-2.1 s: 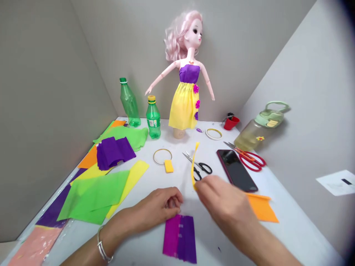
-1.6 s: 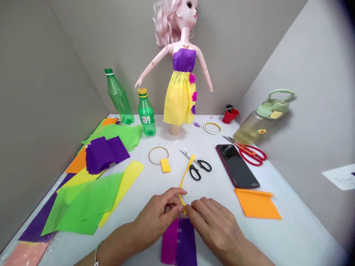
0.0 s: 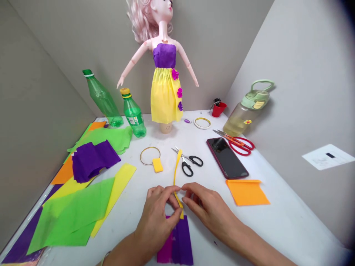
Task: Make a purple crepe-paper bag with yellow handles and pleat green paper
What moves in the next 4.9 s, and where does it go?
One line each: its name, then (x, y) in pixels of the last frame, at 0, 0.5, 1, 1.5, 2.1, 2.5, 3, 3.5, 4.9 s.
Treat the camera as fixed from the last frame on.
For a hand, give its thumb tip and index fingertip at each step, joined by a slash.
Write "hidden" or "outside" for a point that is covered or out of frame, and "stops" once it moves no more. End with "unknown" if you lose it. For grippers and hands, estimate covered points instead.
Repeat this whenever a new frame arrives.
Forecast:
thin yellow paper strip: (175, 183) (158, 178) stops
thin white tape roll: (150, 155) (150, 155) (150, 155) (149, 157) (168, 157) (168, 171) (164, 180) (163, 181) (161, 192)
small folded yellow paper: (158, 165) (158, 165) (158, 165) (155, 166) (152, 167) (143, 161) (138, 159) stops
left hand: (177, 207)/(183, 192) (158, 186)/(161, 184) (151, 183)/(155, 184) (153, 186)/(159, 173) (139, 177)/(146, 166) (136, 168)/(142, 163) (151, 184)/(156, 180) (147, 188)/(152, 192) (153, 199)/(155, 199)
right hand: (187, 198)/(182, 194) (190, 188)/(194, 197) (168, 162)/(166, 165) (163, 158)/(158, 160) (171, 164)/(172, 166) (176, 176)/(177, 179) (177, 172)/(173, 178) (172, 175)/(168, 178) (182, 189)/(161, 183)

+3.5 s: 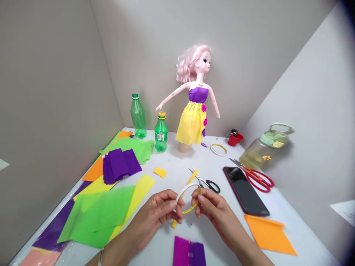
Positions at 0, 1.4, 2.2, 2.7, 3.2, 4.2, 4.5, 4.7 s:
thin white tape roll: (189, 199) (186, 209) (179, 189) (176, 186) stops
black-handled scissors: (204, 183) (204, 183) (203, 183) (211, 181) (221, 177) (195, 211) (194, 212) (197, 213)
left hand: (178, 201)/(181, 206) (183, 213)/(181, 214) (173, 192)/(170, 192) (170, 190)/(166, 195) (170, 189)/(166, 194) (172, 191)/(168, 193) stops
right hand: (198, 194)/(193, 197) (205, 211)/(188, 200) (208, 191)/(207, 183) (217, 189)/(216, 180) (222, 181)/(216, 173) (201, 203)/(185, 214) (203, 213)/(182, 215) (212, 221)/(184, 221)

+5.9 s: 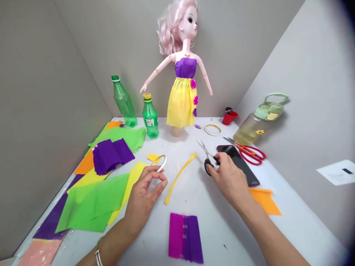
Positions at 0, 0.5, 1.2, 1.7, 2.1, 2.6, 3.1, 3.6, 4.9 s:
thin white tape roll: (159, 165) (165, 171) (166, 172) (171, 177) (175, 182) stops
left hand: (166, 180)/(165, 183) (173, 191)/(174, 192) (175, 193)/(178, 192) (181, 207)/(184, 206) (184, 221)/(185, 216) stops
right hand: (210, 165)/(214, 159) (189, 188)/(187, 189) (188, 196)/(188, 201) (195, 218)/(197, 226) (196, 217)/(197, 223) (195, 218)/(195, 224) (196, 217)/(195, 224) (195, 215)/(194, 223) (193, 215)/(200, 222)

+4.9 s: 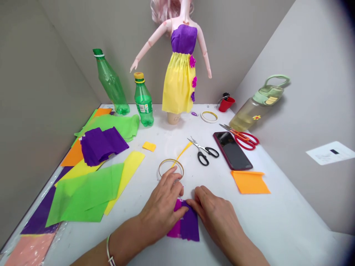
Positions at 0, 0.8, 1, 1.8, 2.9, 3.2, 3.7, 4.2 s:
purple and magenta crepe-paper bag: (183, 220) (177, 191) (176, 195) (180, 197) (186, 196) stops
thin white tape roll: (171, 170) (159, 156) (159, 157) (160, 157) (164, 158) (167, 161) (163, 159) (162, 158)
black-handled scissors: (202, 150) (202, 150) (202, 150) (202, 150) (202, 153) (205, 152) (202, 165) (186, 188)
left hand: (182, 205)/(183, 199) (174, 182)/(171, 181) (172, 181)/(171, 180) (177, 184)/(172, 180) (157, 163)/(158, 161) (159, 166)/(162, 167) (156, 162)/(153, 166) (154, 159)/(155, 162)
right hand: (190, 198)/(197, 204) (205, 174)/(211, 185) (201, 165)/(202, 174) (184, 184)/(177, 173) (207, 160)/(207, 152) (206, 158)/(204, 148) (215, 166)/(190, 161) (201, 189)/(175, 197)

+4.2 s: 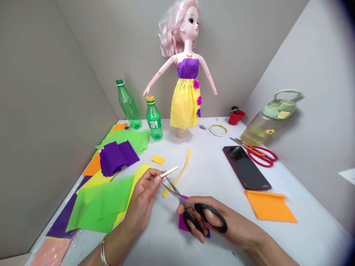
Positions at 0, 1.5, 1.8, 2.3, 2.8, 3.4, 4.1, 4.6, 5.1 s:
thin white tape roll: (169, 172) (160, 175) stops
black-handled scissors: (190, 206) (189, 201) (184, 202) (208, 168) (208, 173) stops
left hand: (161, 174)/(162, 176) (170, 184)/(169, 183) (170, 183)/(169, 185) (178, 193)/(178, 196) (185, 197)/(188, 201) (182, 196)/(184, 200) (183, 194)/(184, 199) (179, 189)/(180, 192) (180, 194)/(184, 189)
right hand: (205, 209)/(180, 215) (183, 215)/(176, 197) (182, 218)/(175, 197) (208, 179)/(211, 167) (205, 186)/(202, 183) (200, 192)/(200, 198) (194, 200)/(193, 205) (195, 204)/(194, 207) (197, 203)/(194, 205)

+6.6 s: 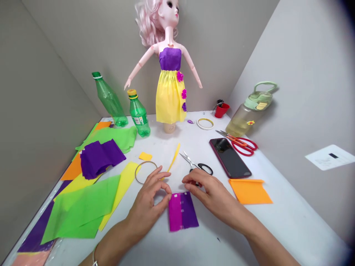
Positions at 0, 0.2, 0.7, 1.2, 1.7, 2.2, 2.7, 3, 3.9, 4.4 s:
purple and magenta crepe-paper bag: (183, 211) (183, 211) (185, 213) (182, 211) (182, 210) (181, 209) (181, 209) (180, 209) (174, 196) (173, 187)
left hand: (167, 193)/(169, 197) (169, 195)/(170, 199) (173, 198)/(171, 202) (171, 200)/(170, 186) (172, 197)/(172, 186) (171, 198)/(172, 187) (174, 195)/(173, 188) (174, 195)/(172, 188) (164, 190)/(163, 193) (160, 191)/(165, 194)
right hand: (188, 184)/(185, 187) (186, 193)/(178, 187) (183, 194)/(173, 190) (191, 184)/(183, 184) (190, 190)/(180, 186) (188, 192)/(187, 197) (189, 193)/(187, 198) (188, 192)/(186, 198) (187, 187)/(188, 193) (191, 190)/(187, 194)

